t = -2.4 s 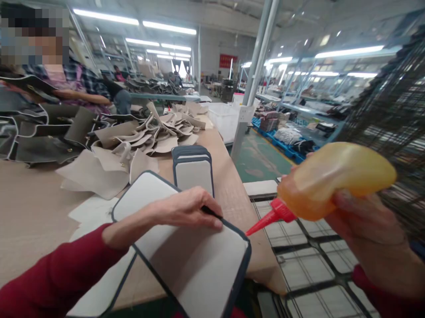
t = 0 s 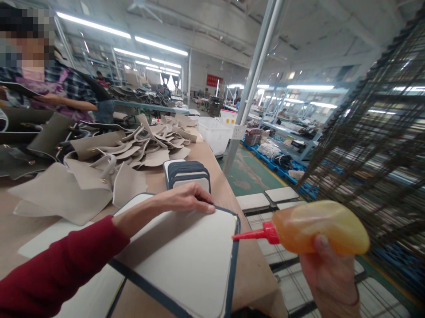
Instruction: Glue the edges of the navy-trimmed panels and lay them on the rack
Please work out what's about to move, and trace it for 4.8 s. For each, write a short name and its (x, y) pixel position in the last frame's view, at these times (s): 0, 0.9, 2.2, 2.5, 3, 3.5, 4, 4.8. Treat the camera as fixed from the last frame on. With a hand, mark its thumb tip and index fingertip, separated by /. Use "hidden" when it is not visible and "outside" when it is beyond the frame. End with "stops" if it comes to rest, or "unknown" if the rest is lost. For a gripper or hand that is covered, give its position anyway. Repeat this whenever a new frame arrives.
navy-trimmed white panel: (178, 254) (176, 249) (203, 242) (210, 238) (201, 247) (200, 244) (205, 242) (213, 239)
amber glue bottle with red nozzle: (313, 229) (313, 237) (338, 240) (329, 226) (314, 221) (308, 220) (310, 226) (324, 239)
left hand: (217, 211)/(210, 220) (216, 206)/(208, 214) (218, 191)/(211, 196) (218, 188)/(211, 196) (213, 197)/(208, 203) (212, 193)/(208, 199) (216, 187)/(211, 193) (224, 179)/(228, 182)
right hand: (312, 230)/(319, 218) (314, 240)/(316, 225) (333, 235)/(350, 231) (326, 223)/(340, 221) (312, 219)/(321, 213) (308, 219)/(316, 214) (311, 225)/(322, 214) (324, 239)/(334, 228)

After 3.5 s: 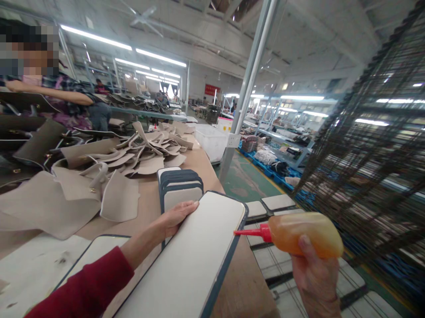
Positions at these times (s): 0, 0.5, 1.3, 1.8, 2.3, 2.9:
navy-trimmed white panel: (189, 261) (195, 259) (204, 254) (212, 246) (216, 235) (216, 225)
amber glue bottle with red nozzle: (300, 234) (302, 241) (317, 256) (325, 268) (326, 272) (325, 273)
left hand: (203, 205)/(200, 211) (208, 198)/(203, 204) (217, 190)/(221, 193) (224, 182)/(225, 184) (220, 177)/(225, 180) (219, 175)/(223, 176)
right hand: (300, 234)/(308, 227) (303, 240)/(315, 228) (316, 257)/(326, 243) (324, 268)/(331, 256) (324, 272)/(331, 257) (325, 275)/(329, 268)

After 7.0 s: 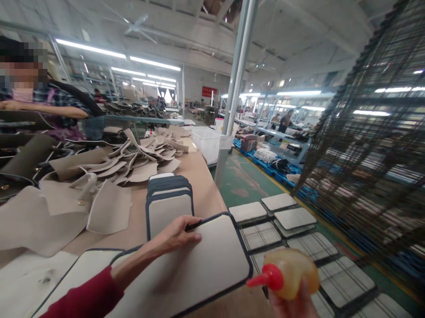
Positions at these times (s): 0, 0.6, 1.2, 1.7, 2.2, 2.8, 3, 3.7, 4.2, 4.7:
navy-trimmed white panel: (186, 269) outside outside outside (172, 317) (167, 301) (168, 297) (187, 296) (198, 287) (202, 287)
amber glue bottle with red nozzle: hidden (337, 262) (363, 290) (372, 304) (371, 310) (359, 302) (357, 300) (380, 317) (380, 316) (371, 311)
left hand: (201, 237)/(207, 230) (195, 279)/(205, 270) (205, 292)/(218, 274) (209, 279)/(222, 267) (207, 270)/(220, 260) (200, 257)/(212, 253) (198, 254)/(211, 249) (205, 245)/(214, 237) (210, 243)/(217, 237) (216, 239)/(220, 237)

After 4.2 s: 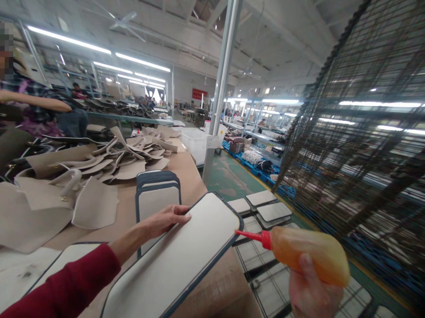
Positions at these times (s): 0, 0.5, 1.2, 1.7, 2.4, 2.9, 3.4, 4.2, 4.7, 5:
navy-trimmed white panel: (183, 254) (186, 254) (194, 252) (199, 248) (207, 242) (213, 233) (215, 227) (216, 218) (216, 215) (214, 215)
amber glue bottle with red nozzle: (304, 252) (300, 250) (296, 250) (296, 251) (296, 256) (301, 263) (302, 266) (300, 270) (285, 262) (276, 258)
left hand: (194, 220)/(200, 218) (199, 217)/(203, 218) (207, 210)/(208, 213) (214, 204)/(212, 207) (219, 196)/(213, 200) (224, 191)/(217, 194) (225, 187)/(219, 190) (225, 181)/(216, 185) stops
right hand: (302, 249)/(314, 248) (296, 247)/(309, 245) (293, 248)/(305, 243) (292, 248)/(306, 242) (293, 254)/(301, 249) (293, 267)/(301, 263) (296, 269)/(303, 261) (296, 270)/(310, 257) unknown

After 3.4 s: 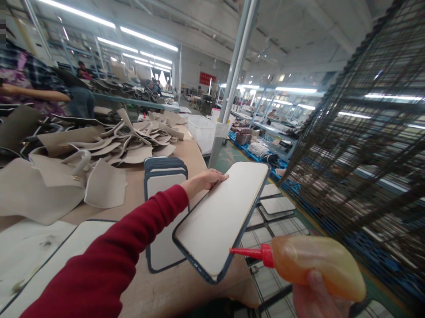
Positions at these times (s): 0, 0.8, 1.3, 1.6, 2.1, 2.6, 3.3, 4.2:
navy-trimmed white panel: (222, 216) (223, 208) (223, 205) (221, 204) (229, 220) (231, 220) (225, 218) (221, 203)
amber glue bottle with red nozzle: (312, 263) (310, 266) (295, 258) (286, 253) (285, 230) (272, 240) (283, 240) (298, 256)
left hand: (235, 178)/(227, 180) (234, 172)/(224, 175) (233, 170)/(224, 173) (231, 172)/(223, 173) (242, 185)/(238, 184) (244, 188)/(241, 186) (235, 182)/(230, 176) (226, 175)/(221, 171)

